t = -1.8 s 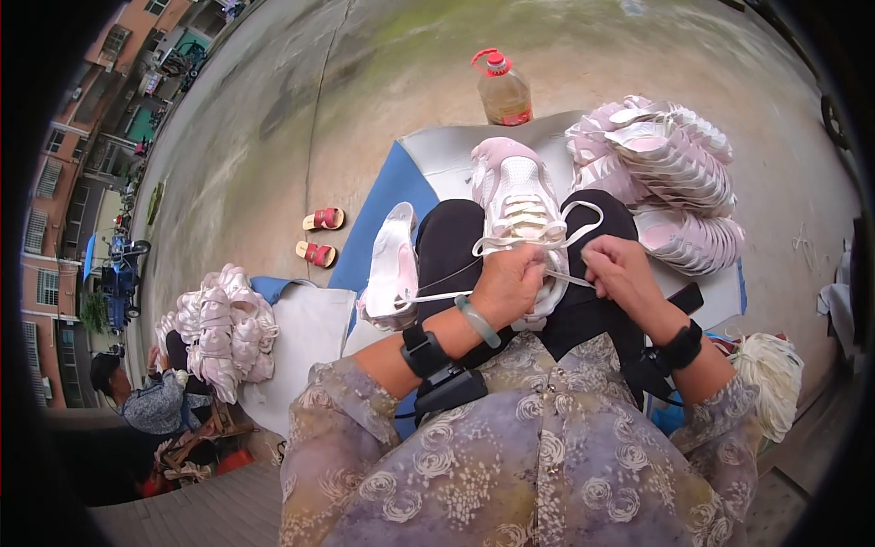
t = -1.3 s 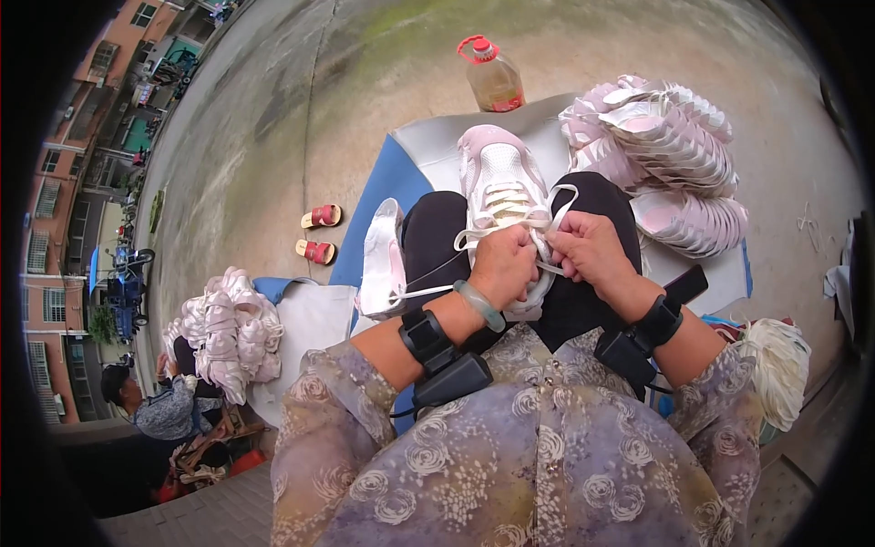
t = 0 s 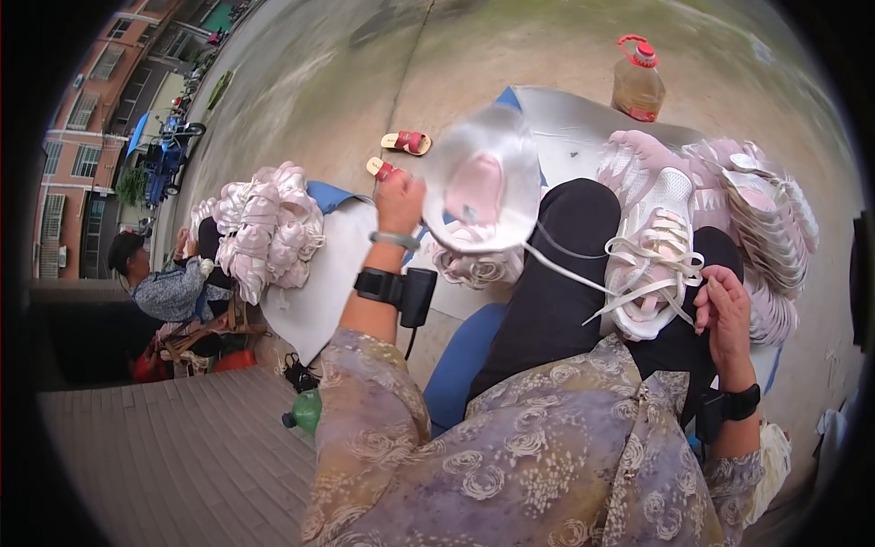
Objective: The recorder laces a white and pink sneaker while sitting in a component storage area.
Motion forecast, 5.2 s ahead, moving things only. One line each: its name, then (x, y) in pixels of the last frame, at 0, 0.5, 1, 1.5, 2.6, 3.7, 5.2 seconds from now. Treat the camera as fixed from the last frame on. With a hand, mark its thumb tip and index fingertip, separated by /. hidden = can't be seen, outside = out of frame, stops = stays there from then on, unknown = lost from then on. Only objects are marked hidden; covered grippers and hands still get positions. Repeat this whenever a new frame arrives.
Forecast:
white and pink sneaker upper: (481, 181) (561, 165) (608, 250) (655, 272) (650, 262) (661, 273) (661, 273)
left hand: (430, 182)/(421, 194) (507, 168)/(495, 178) (577, 318)/(570, 225) (652, 341)/(685, 319) (627, 272)/(615, 235) (581, 239)/(581, 235) (640, 275)/(633, 287)
right hand: (715, 279)/(706, 275) (705, 281)/(698, 275) (684, 314)/(679, 321) (674, 348)/(698, 293) (682, 281)/(680, 250) (742, 456)/(746, 455) (791, 344)/(795, 346)

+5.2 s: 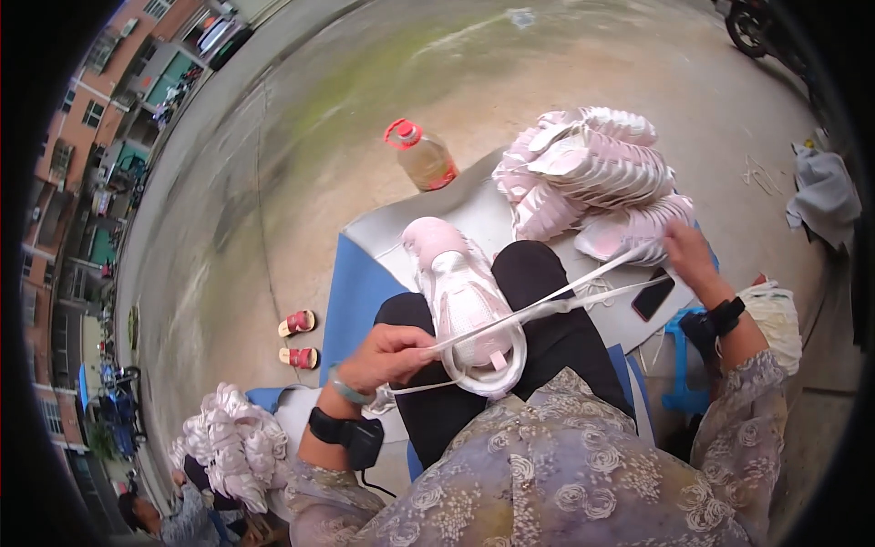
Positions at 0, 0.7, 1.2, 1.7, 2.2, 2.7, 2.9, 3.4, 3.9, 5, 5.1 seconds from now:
white shoelace: (547, 302) (489, 308) (478, 299) (466, 287) (466, 285) (464, 285) (464, 285) (461, 287) (455, 291) (435, 305) (434, 306)
left hand: (440, 351)/(447, 359) (467, 322)/(466, 320) (463, 314)/(461, 311) (456, 298)/(445, 291) (459, 295)/(448, 287) (458, 293)/(447, 288) (459, 294)/(448, 289) (457, 305)/(445, 293) (452, 307)/(444, 293) (255, 381)/(260, 386) (256, 382)/(259, 387)
right hand: (666, 238)/(671, 235) (509, 302)/(511, 303) (498, 286)/(490, 272) (482, 280)/(480, 279) (482, 282)/(484, 281) (483, 280)/(486, 279) (481, 280)/(484, 278) (478, 285)/(480, 282) (466, 292)/(470, 288) (517, 281)/(500, 267) (517, 281)/(501, 266)

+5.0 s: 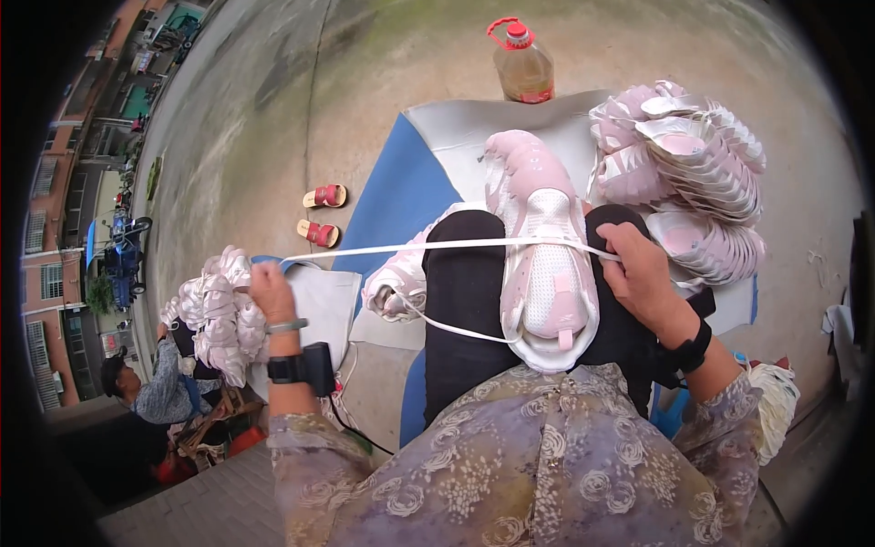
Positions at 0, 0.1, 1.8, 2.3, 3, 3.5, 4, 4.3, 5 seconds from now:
white shoelace: (513, 242) (511, 243) (517, 235) (563, 241) (564, 237) (563, 238) (549, 236) (516, 250) (533, 250)
left hand: (270, 262)/(274, 268) (271, 263)/(274, 269) (257, 274)/(256, 278) (539, 289)/(546, 281) (549, 280)/(551, 268) (550, 279)/(552, 267) (527, 233)/(533, 235) (489, 215)/(501, 221) (524, 248)/(535, 260)
right hand: (612, 258)/(605, 236) (612, 258)/(607, 236) (787, 288)/(784, 300) (591, 252)/(589, 260) (580, 235)/(580, 232) (576, 244)/(579, 244) (573, 240)/(580, 236) (526, 289)/(524, 281) (545, 269)/(541, 246)

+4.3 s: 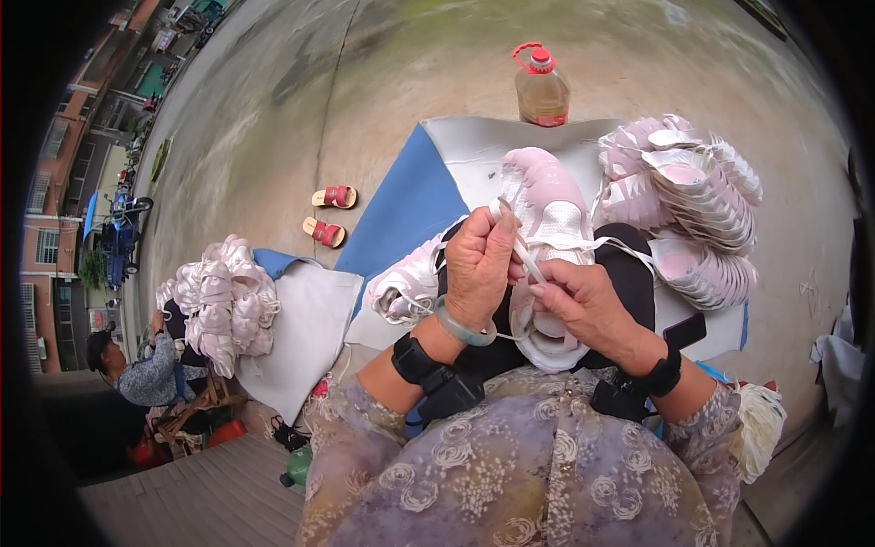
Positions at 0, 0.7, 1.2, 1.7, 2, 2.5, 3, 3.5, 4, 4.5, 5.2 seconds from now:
white and pink sneaker upper: (558, 273) (550, 296) (553, 290) (552, 291) (553, 290) (553, 291) (558, 295) (554, 298) (549, 296) (550, 297) (555, 291)
white shoelace: (530, 254) (546, 256) (542, 249) (540, 241) (543, 241) (545, 240) (550, 241) (546, 248) (537, 250) (538, 249) (576, 260)
left hand: (509, 220)/(519, 227) (538, 254)/(546, 266) (533, 249)/(537, 260) (531, 243)/(532, 250) (533, 245)/(530, 251) (539, 249)/(528, 239) (552, 282)/(542, 241) (532, 271)/(523, 263) (523, 259)/(531, 254) (526, 253)/(528, 254) (540, 252)/(538, 229)
right hand: (537, 292)/(535, 285) (556, 274)/(553, 253) (571, 267)/(564, 251) (570, 274)/(556, 252) (567, 274)/(558, 248) (567, 274)/(559, 246) (567, 273)/(561, 244) (548, 271)/(550, 246) (545, 260)/(547, 236) (546, 265)/(550, 258) (663, 352)/(672, 350)

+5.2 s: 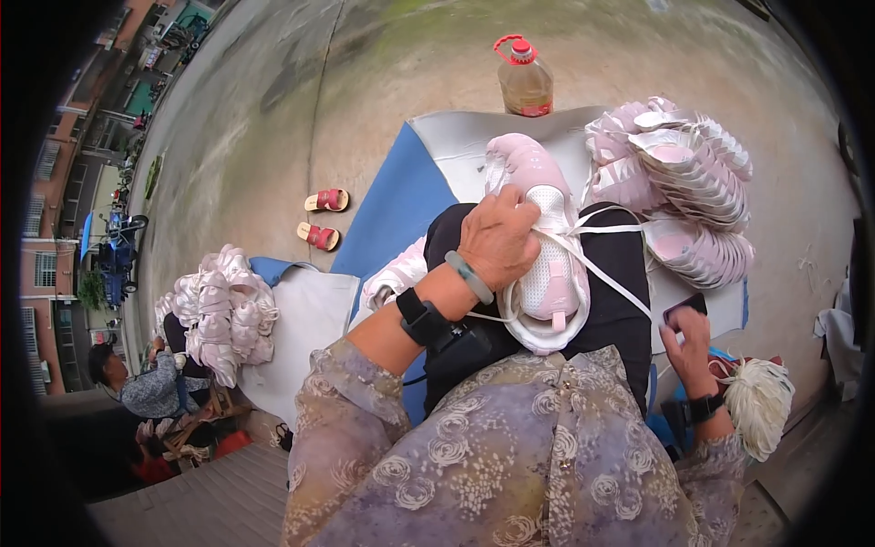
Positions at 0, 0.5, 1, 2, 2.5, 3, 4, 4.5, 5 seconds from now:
white shoelace: (570, 243) (564, 238) (557, 247) (580, 235) (569, 233) (582, 240) (534, 240) (535, 241) (659, 233)
left hand: (531, 232)/(528, 210) (517, 215)/(523, 201) (523, 212)/(530, 207) (553, 246)/(548, 201) (549, 236)/(546, 206) (555, 247)/(552, 237) (194, 310)/(201, 299) (196, 323)/(203, 327) (231, 185)/(233, 179)
right hand: (665, 331)/(674, 329) (586, 275)/(587, 260) (685, 374)/(688, 372) (567, 277)/(585, 237) (579, 251)/(573, 237) (577, 267)/(591, 242) (581, 243)/(582, 238) (628, 292)/(620, 288) unknown

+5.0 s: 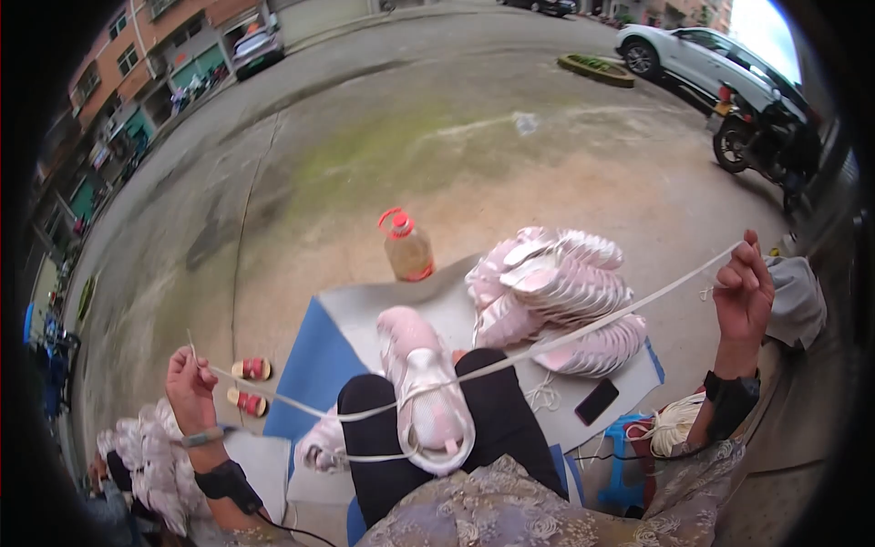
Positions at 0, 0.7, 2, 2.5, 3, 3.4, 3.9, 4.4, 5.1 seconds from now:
white shoelace: (451, 383) (444, 387) (445, 330) (441, 319) (434, 302) (410, 362) (486, 368) (472, 427) (485, 461)
left hand: (185, 355)/(187, 350) (380, 325)/(374, 302) (440, 356)/(424, 312) (399, 350)/(395, 327) (327, 343)/(334, 321) (350, 293)/(403, 272) (442, 412)/(448, 432) (487, 473)/(466, 474) (486, 470)/(469, 471)
right hand: (757, 255)/(749, 231) (528, 291)/(517, 291) (472, 251)/(470, 258) unknown

